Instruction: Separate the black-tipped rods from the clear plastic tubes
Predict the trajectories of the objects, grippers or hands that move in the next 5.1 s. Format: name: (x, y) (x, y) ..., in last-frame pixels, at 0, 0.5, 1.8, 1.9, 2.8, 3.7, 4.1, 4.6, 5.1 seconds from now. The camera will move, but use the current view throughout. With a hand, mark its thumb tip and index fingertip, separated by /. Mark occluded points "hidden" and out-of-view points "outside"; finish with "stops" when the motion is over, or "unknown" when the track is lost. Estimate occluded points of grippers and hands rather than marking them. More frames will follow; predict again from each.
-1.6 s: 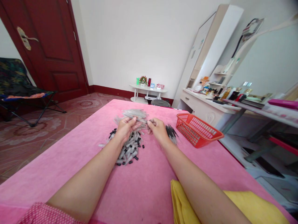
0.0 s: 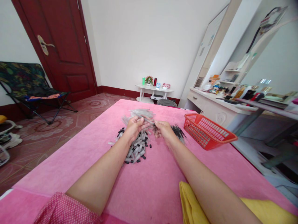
clear plastic pen tube: (145, 122) (138, 114) (151, 124) (151, 124) (155, 128) (201, 121) hidden hidden hidden
clear pen cap with black end: hidden (150, 135) (162, 120) (162, 120) (160, 127) hidden hidden hidden hidden
left hand: (145, 118)/(145, 117) (141, 116)/(143, 113) (154, 123)/(148, 131) (154, 123)/(148, 131) (155, 130)/(158, 127) (146, 119)/(148, 117) (143, 119)/(146, 117) (142, 120)/(144, 118) (133, 119)/(132, 114)
right hand: (154, 120)/(153, 128) (151, 140)/(148, 136) (162, 120)/(162, 118) (162, 120)/(162, 119) (159, 130)/(157, 129) (198, 122)/(205, 123) (169, 126)/(166, 125) (155, 134)/(150, 131) (155, 133)/(150, 128)

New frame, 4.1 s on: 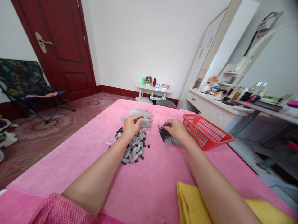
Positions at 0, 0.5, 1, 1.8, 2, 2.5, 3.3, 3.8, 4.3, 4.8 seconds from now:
black-tipped rod: hidden hidden hidden hidden hidden hidden hidden hidden (164, 129) (155, 126)
left hand: (141, 119)/(144, 117) (140, 120)/(143, 118) (131, 119)/(130, 114) (130, 122)/(131, 117) (132, 122)/(132, 117) (136, 117)/(137, 115) (136, 114)/(137, 115) stops
right hand: (167, 127)/(164, 126) (153, 134)/(148, 131) (153, 134)/(148, 128) (143, 131)/(136, 129) (146, 132)/(141, 130) (149, 125)/(145, 122) (164, 134)/(166, 132) (163, 139)/(164, 133) (165, 133)/(165, 131) (157, 127)/(155, 128)

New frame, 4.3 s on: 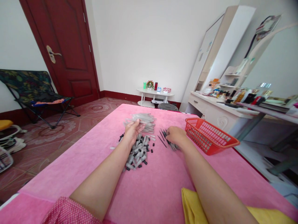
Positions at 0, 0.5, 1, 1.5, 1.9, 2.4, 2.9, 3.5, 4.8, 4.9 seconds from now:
clear plastic pen tube: (137, 124) (139, 122) (141, 125) (132, 119) (132, 120) (139, 123) (143, 124) (143, 124) (144, 124) (139, 120)
black-tipped rod: (167, 133) (158, 131) (155, 128) hidden hidden hidden hidden hidden hidden hidden
left hand: (139, 120)/(141, 120) (140, 119)/(140, 120) (146, 122)/(146, 123) (132, 119)/(134, 119) (133, 118)/(134, 119) (141, 119)/(142, 121) (145, 121)/(145, 123) (146, 122)/(146, 122) (145, 122)/(145, 122) (144, 121)/(145, 120)
right hand: (168, 137)/(168, 135) (160, 132)/(158, 132) (160, 130)/(158, 131) (155, 128)/(154, 128) (154, 146)/(153, 144) (156, 125)/(154, 122) (154, 126)/(154, 123) (154, 125)/(155, 126) (153, 124)/(154, 130) (155, 124)/(154, 131)

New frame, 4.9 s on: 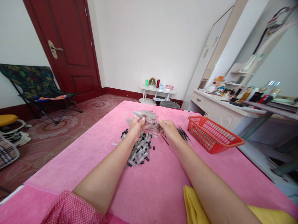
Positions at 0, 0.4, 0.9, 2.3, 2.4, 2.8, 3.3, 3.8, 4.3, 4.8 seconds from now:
clear plastic pen tube: (142, 117) (146, 119) (151, 123) (155, 126) (157, 127) (198, 117) hidden hidden hidden hidden
clear pen cap with black end: hidden (157, 136) (168, 120) (162, 127) (162, 127) hidden hidden hidden hidden hidden
left hand: (147, 118)/(147, 116) (148, 119)/(148, 116) (153, 123)/(154, 125) (154, 127)/(156, 126) (156, 128)/(158, 127) (147, 120)/(148, 117) (135, 118)/(136, 114) (131, 118)/(133, 115) (125, 123)/(129, 120) (127, 125)/(130, 124)
right hand: (158, 121)/(157, 129) (158, 137)/(158, 135) (169, 120)/(169, 118) (162, 128)/(162, 131) (162, 130)/(160, 131) (198, 120)/(199, 119) (178, 121)/(175, 119) (156, 134)/(156, 134) stops

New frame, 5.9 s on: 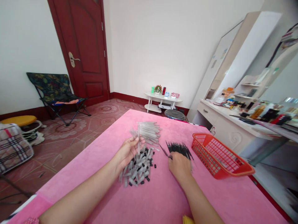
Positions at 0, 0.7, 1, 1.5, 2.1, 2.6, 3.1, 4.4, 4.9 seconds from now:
clear plastic pen tube: (139, 139) (140, 140) (141, 141) (143, 149) (131, 140) (135, 140) (146, 136) (151, 143) (151, 144)
black-tipped rod: (165, 152) (162, 147) (164, 146) (159, 152) (135, 137) hidden hidden hidden hidden
left hand: (140, 139)/(141, 137) (136, 144)/(142, 141) (135, 145)/(142, 141) (135, 151)/(145, 148) (132, 142)/(134, 137) (133, 143)/(137, 140) (142, 139)/(147, 136) (145, 145)/(151, 143) (144, 146)/(152, 144)
right hand: (172, 157)/(171, 159) (167, 149)/(164, 148) (169, 149)/(166, 149) (165, 151)/(162, 153) (159, 157)/(159, 154) (156, 147)/(157, 146) (159, 141)/(160, 140) (160, 144)/(160, 144) (160, 145)/(161, 147)

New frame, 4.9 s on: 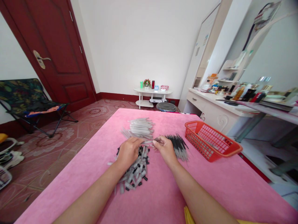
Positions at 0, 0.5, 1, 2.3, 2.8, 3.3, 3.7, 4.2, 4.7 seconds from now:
clear plastic pen tube: (144, 142) (144, 142) (144, 143) (143, 141) (144, 143) (129, 128) (132, 136) (135, 137) (135, 137)
left hand: (137, 146)/(145, 141) (138, 147)/(147, 142) (137, 146)/(146, 142) (135, 144)/(144, 140) (135, 145)/(146, 141) (133, 133)/(131, 126) (134, 134)/(131, 132) (137, 135)/(135, 134) (137, 135)/(135, 134)
right hand: (153, 141)/(155, 143) (154, 141)/(154, 147) (153, 142)/(153, 146) (152, 143)/(151, 141) (154, 141)/(154, 149) (155, 148)/(150, 142) (156, 143)/(152, 141) (151, 144)/(148, 141) (151, 143)/(148, 140)

